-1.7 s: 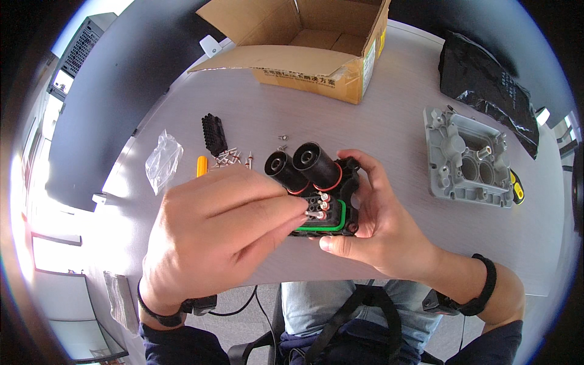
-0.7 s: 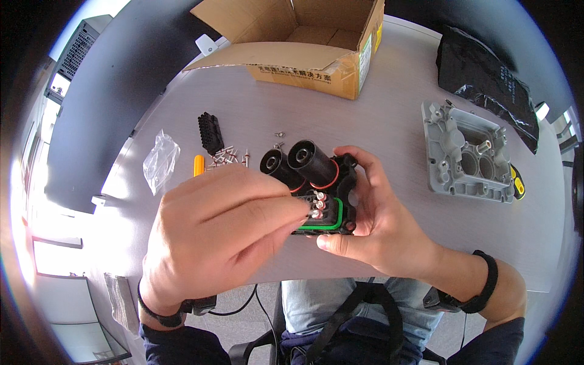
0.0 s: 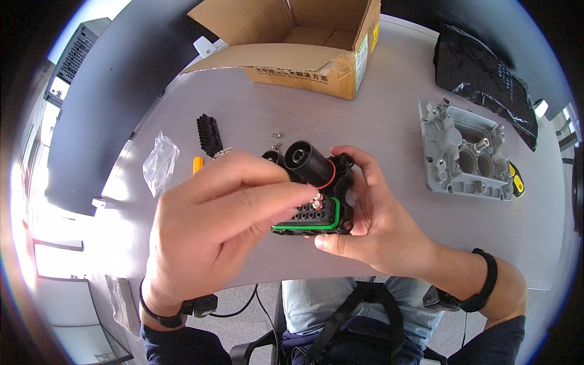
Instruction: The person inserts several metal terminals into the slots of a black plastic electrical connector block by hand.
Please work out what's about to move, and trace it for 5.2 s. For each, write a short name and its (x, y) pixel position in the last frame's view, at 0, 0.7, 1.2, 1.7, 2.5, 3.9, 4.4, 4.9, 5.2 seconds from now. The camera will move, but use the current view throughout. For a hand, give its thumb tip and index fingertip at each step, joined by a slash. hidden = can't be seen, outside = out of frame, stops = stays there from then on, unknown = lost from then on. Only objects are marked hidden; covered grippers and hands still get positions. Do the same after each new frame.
metal terminal pin: hidden hidden hidden hidden (250, 164) hidden (316, 194) stops
left hand: (291, 217)/(299, 191) (294, 219)/(295, 198) (305, 229)/(300, 205) (216, 202)/(216, 186) (233, 173)/(237, 161) (288, 209)/(301, 197) (226, 172)/(226, 162) (236, 180)/(241, 174) (251, 176)/(253, 158)

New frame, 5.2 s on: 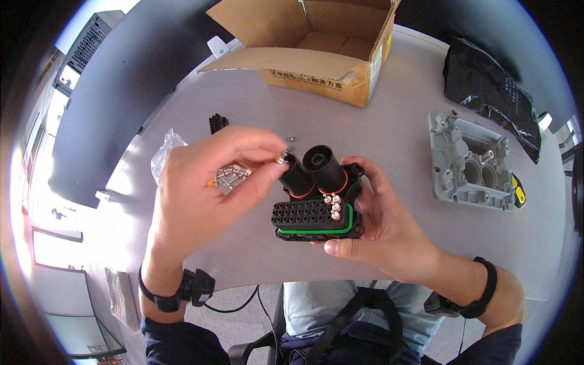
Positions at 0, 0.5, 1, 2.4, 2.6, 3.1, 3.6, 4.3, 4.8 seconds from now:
metal terminal pin: (283, 159) (324, 209) (322, 208) stops
metal terminal pin: hidden hidden hidden (261, 168) (275, 174) (315, 218) (315, 218) (318, 221) (320, 220)
left hand: (267, 176)/(270, 159) (304, 216)/(309, 203) (305, 209)/(309, 197) (246, 188)/(242, 185) (257, 192)/(258, 184) (281, 228)/(298, 212) (286, 226)/(298, 216) (290, 218)/(295, 207) (212, 205)/(215, 194)

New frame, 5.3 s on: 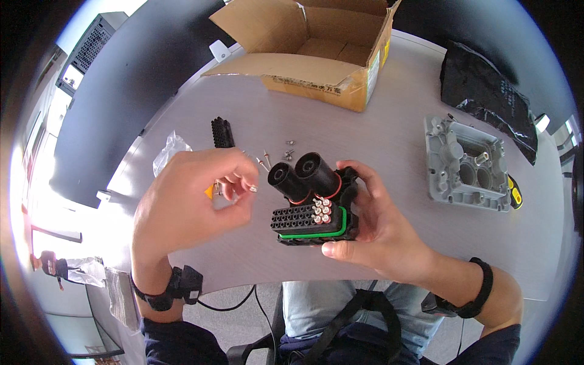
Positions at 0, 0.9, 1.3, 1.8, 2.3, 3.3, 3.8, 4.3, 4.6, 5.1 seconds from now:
black connector block with green seal: (313, 202) (327, 203) (325, 203) (320, 201) stops
metal terminal pin: (327, 218) (355, 235) (352, 233) (352, 222) (348, 220) (352, 235) (349, 233) (354, 218) stops
metal terminal pin: (318, 203) (344, 218) (342, 216) (341, 206) (338, 206) (342, 218) (339, 217) (345, 203) stops
metal terminal pin: (318, 211) (345, 227) (342, 225) (342, 214) (338, 214) (343, 227) (339, 226) (345, 211) stops
metal terminal pin: (318, 219) (346, 237) (343, 234) (342, 223) (339, 222) (343, 236) (340, 235) (345, 219) stops
metal terminal pin: (252, 189) (325, 217) (329, 212) (333, 208) (330, 206) (333, 218) (335, 211) (336, 203) stops
metal terminal pin: hidden hidden hidden hidden hidden (321, 228) (323, 226) (336, 211) stops
left hand: (239, 203)/(246, 188) (310, 220)/(319, 208) (309, 219)/(323, 207) (226, 183)/(225, 174) (226, 192)/(225, 185) (295, 232)/(302, 207) (310, 230)/(316, 214) (257, 161)/(262, 147) (234, 178)/(239, 169) (243, 186)/(245, 178)
right hand: (326, 244)/(340, 162) (343, 252)/(342, 161) (342, 252)/(340, 162) (337, 253)/(343, 162) (338, 254)/(341, 163) (336, 252)/(340, 159) (330, 255)/(343, 161) (337, 249)/(346, 160) stops

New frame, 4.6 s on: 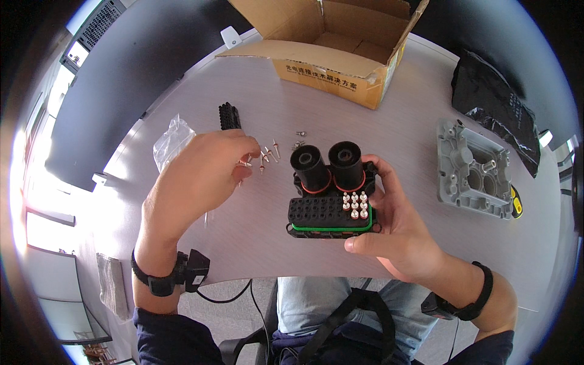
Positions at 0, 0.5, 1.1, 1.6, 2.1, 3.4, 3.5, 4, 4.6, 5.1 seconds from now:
black connector block with green seal: (331, 193) (331, 192) (333, 191) (333, 192) (333, 192) (329, 202) (327, 206) (329, 201) (327, 200) (326, 197)
metal terminal pin: (363, 214) (362, 211) (359, 212) (357, 213) (355, 215) (357, 239) (354, 243) (356, 235) (357, 227) (355, 224)
metal terminal pin: (354, 198) (353, 195) (351, 196) (349, 197) (347, 199) (347, 221) (344, 226) (347, 217) (346, 209) (346, 207)
metal terminal pin: (354, 205) (353, 202) (350, 204) (348, 205) (347, 207) (347, 230) (344, 235) (347, 226) (347, 218) (346, 216)
metal terminal pin: (355, 214) (353, 212) (350, 212) (348, 213) (347, 215) (347, 239) (345, 244) (347, 235) (347, 228) (346, 225)
metal terminal pin: (346, 198) (345, 195) (342, 196) (340, 198) (339, 199) (338, 221) (335, 226) (338, 217) (338, 210) (337, 207)
metal terminal pin: (346, 206) (345, 203) (343, 204) (340, 206) hidden (338, 230) (335, 235) (338, 226) (338, 219) (337, 216)
metal terminal pin: hidden hidden (342, 212) (336, 217) (341, 216) (338, 239) (335, 243) (338, 235) (338, 228) (337, 225)
left hand: (240, 166)/(246, 157) (249, 175)/(251, 166) (310, 211)/(320, 196) (309, 216)/(314, 208) (323, 218)/(330, 207) (278, 205)/(290, 197) (297, 229)/(306, 216) (308, 221)/(319, 205) (222, 183)/(222, 176) (237, 173)/(241, 171)

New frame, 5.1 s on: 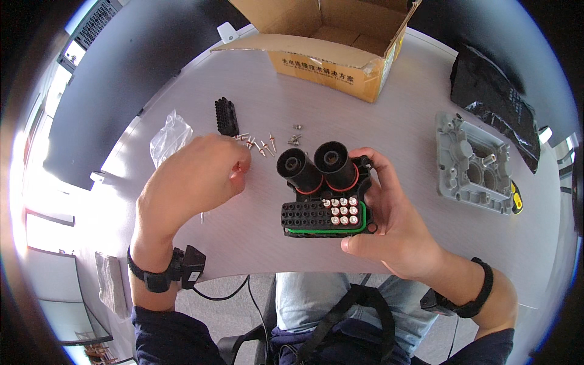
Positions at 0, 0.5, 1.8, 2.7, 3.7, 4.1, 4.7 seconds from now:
metal terminal pin: hidden (319, 224) (326, 208) stops
left hand: (234, 168)/(238, 166) (294, 220)/(299, 206) (224, 177)/(223, 174) (303, 227)/(299, 209) (320, 234)/(321, 209) (257, 174)/(249, 160) (235, 158)/(230, 152)

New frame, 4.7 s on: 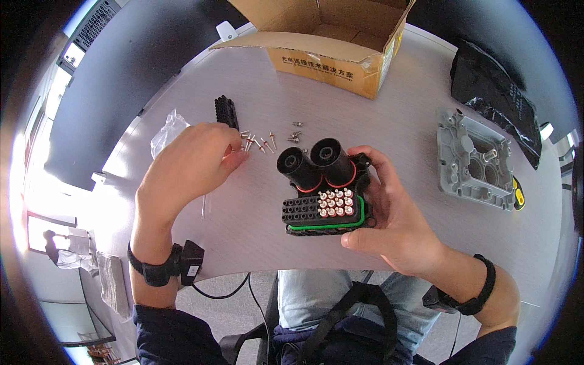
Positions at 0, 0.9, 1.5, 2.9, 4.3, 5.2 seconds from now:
metal terminal pin: (349, 211) (361, 227) (360, 227) (356, 227) (356, 213) (357, 218)
metal terminal pin: (339, 194) (351, 209) (351, 209) (346, 209) (346, 196) (346, 200)
metal terminal pin: (339, 203) (351, 218) (351, 218) (346, 218) (347, 205) (346, 209)
metal terminal pin: (340, 212) (351, 228) (351, 227) (347, 227) (347, 214) (348, 218)
metal terminal pin: (331, 194) (342, 209) (342, 209) (337, 209) (338, 197) (337, 201)
metal terminal pin: (331, 203) (342, 218) (342, 218) (337, 218) (338, 205) (338, 209)
metal terminal pin: (331, 212) (342, 228) (341, 227) (338, 227) (338, 214) (338, 219)
metal terminal pin: (323, 195) (332, 209) (333, 209) (328, 209) (329, 197) (329, 202)
metal terminal pin: (323, 203) (332, 218) (332, 218) (328, 218) (329, 206) (329, 211)
metal terminal pin: (323, 213) (332, 228) (332, 227) (328, 227) (329, 215) (329, 220)
metal terminal pin: hidden (291, 150) (319, 206) hidden (321, 198) (321, 202)
metal terminal pin: hidden hidden hidden hidden (263, 165) (318, 208)
left hand: (236, 155)/(231, 150) (275, 156)/(285, 135) (307, 208)/(316, 194) (298, 209)/(305, 202) (253, 169)/(253, 162) (294, 206)/(296, 200)

